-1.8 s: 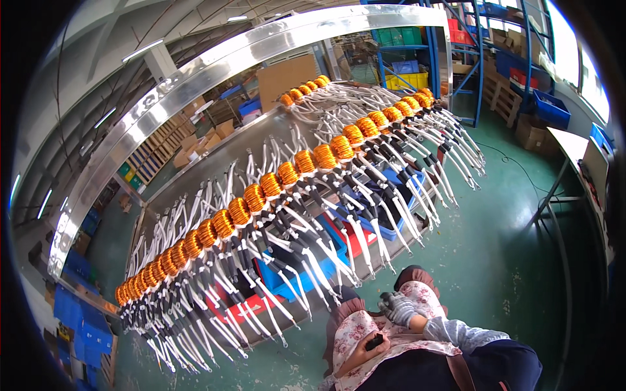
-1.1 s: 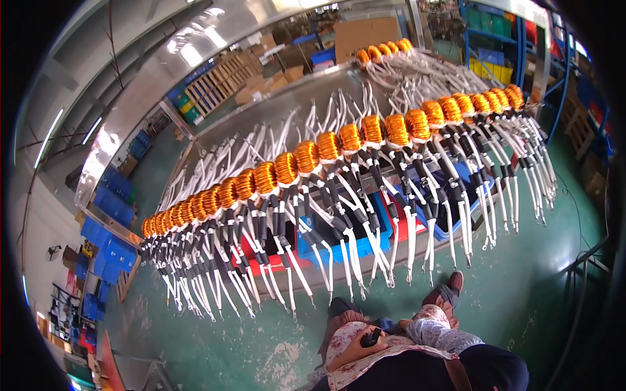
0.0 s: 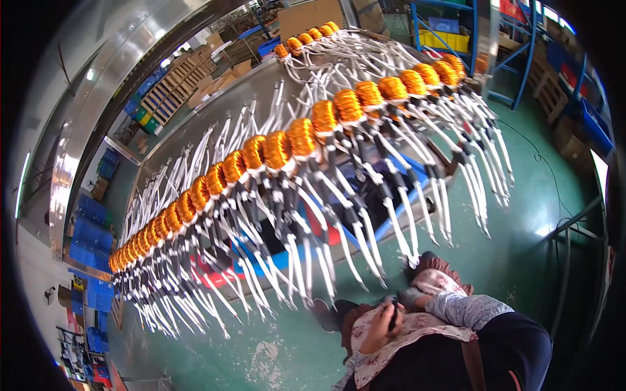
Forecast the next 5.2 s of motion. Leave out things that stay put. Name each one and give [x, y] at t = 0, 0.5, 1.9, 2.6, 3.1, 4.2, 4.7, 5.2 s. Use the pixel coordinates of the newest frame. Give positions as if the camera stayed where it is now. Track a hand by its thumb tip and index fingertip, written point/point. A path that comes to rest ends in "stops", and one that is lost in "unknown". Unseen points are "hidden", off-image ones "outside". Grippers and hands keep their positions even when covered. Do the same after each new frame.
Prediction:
bunch of short black sleeves: [393, 315] [398, 323] [393, 303] [396, 302] stops
left hand: [390, 307]/[400, 307] [395, 308]/[404, 310] [398, 294]/[403, 298] [401, 292]/[405, 297] [399, 294]/[404, 299] [405, 296]/[409, 298] stops
right hand: [395, 302]/[397, 295] [402, 312]/[390, 301] [457, 131]/[459, 118] [454, 131]/[455, 120] [447, 121]/[450, 105] [449, 111]/[451, 105] [450, 107]/[453, 105] [451, 115]/[450, 102]

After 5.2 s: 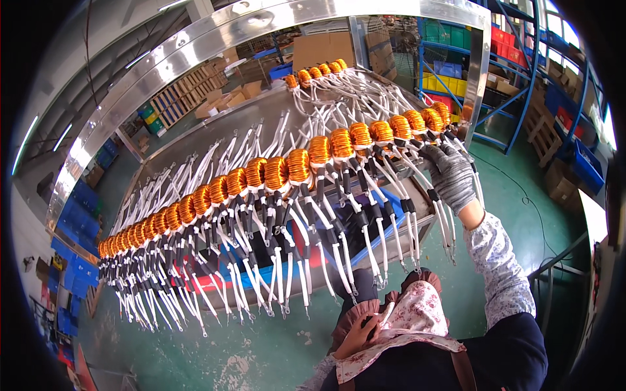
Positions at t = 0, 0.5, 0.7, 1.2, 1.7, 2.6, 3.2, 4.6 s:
bunch of short black sleeves: [370, 326] [372, 325] [371, 326] [371, 326] [370, 319] [365, 313] [370, 326] [371, 321]
left hand: [376, 318]/[380, 321] [379, 319]/[384, 322] [377, 319]/[380, 322] [376, 319]/[380, 322] [374, 305]/[382, 310] [379, 312]/[379, 308] [381, 328]/[382, 323] [382, 324]/[381, 321]
right hand: [426, 157]/[427, 146] [423, 150]/[426, 153] [428, 155]/[430, 147] [425, 162]/[431, 147] [429, 164]/[430, 148] [423, 199]/[412, 199] [413, 172]/[398, 178] [408, 177]/[405, 182]

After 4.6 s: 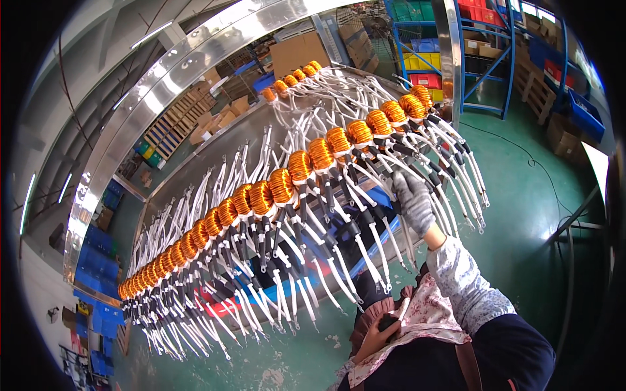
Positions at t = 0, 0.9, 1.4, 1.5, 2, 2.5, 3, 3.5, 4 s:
bunch of short black sleeves: [386, 322] [376, 320] [373, 304] [373, 305] [372, 315] [374, 315] [374, 318] [380, 320] [384, 318]
left hand: [397, 324]/[396, 320] [385, 317]/[385, 316] [384, 303]/[388, 301] [386, 302]/[391, 302] [385, 313]/[389, 312] [387, 313]/[391, 313] [386, 316]/[390, 316] [391, 323]/[396, 313] [393, 320]/[399, 311]
right hand: [396, 175]/[394, 180] [397, 165]/[389, 177] [388, 293]/[377, 284] [401, 272]/[389, 270] [406, 173]/[400, 179] [409, 169]/[401, 173] [403, 170]/[398, 175] [407, 162]/[401, 171] [407, 165]/[399, 170]

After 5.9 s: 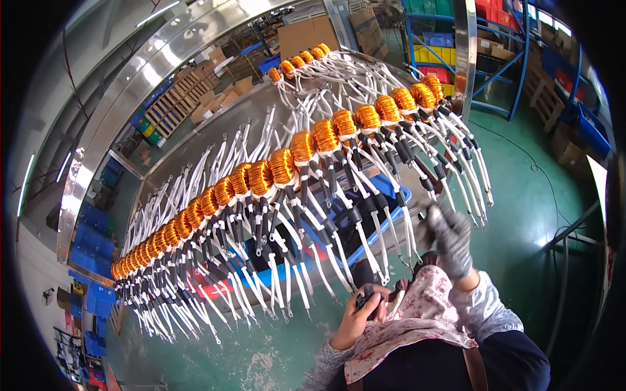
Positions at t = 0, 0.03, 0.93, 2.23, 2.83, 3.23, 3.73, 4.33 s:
bunch of short black sleeves: [365, 298] [365, 298] [359, 301] [375, 314] [374, 313] [377, 313] [381, 315] [402, 306]
left hand: [377, 295]/[386, 294] [377, 295]/[387, 294] [370, 301]/[378, 298] [385, 315]/[390, 311] [386, 315]/[391, 310] [388, 315]/[393, 310] [392, 316]/[399, 311] [414, 306]/[419, 302]
right hand: [432, 215]/[421, 213] [436, 204]/[427, 200] [443, 136]/[438, 123] [429, 144]/[428, 135] [429, 149]/[431, 139] [421, 160]/[425, 157] [452, 146]/[451, 130] [442, 139]/[432, 120]

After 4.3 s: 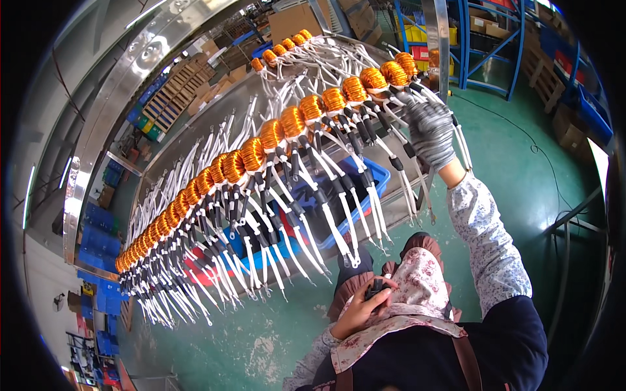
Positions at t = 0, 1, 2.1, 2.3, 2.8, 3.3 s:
bunch of short black sleeves: [376, 289] [377, 290] [369, 303] [367, 303] [369, 295] [360, 294]
left hand: [388, 290]/[394, 286] [392, 293]/[395, 285] [381, 301]/[389, 298] [380, 304]/[388, 298] [377, 299]/[383, 291] [372, 293]/[379, 284]
right hand: [413, 117]/[400, 98] [424, 229]/[412, 234] [407, 115]/[402, 118] [408, 110]/[404, 114] [411, 109]/[401, 116] [409, 113]/[401, 119]

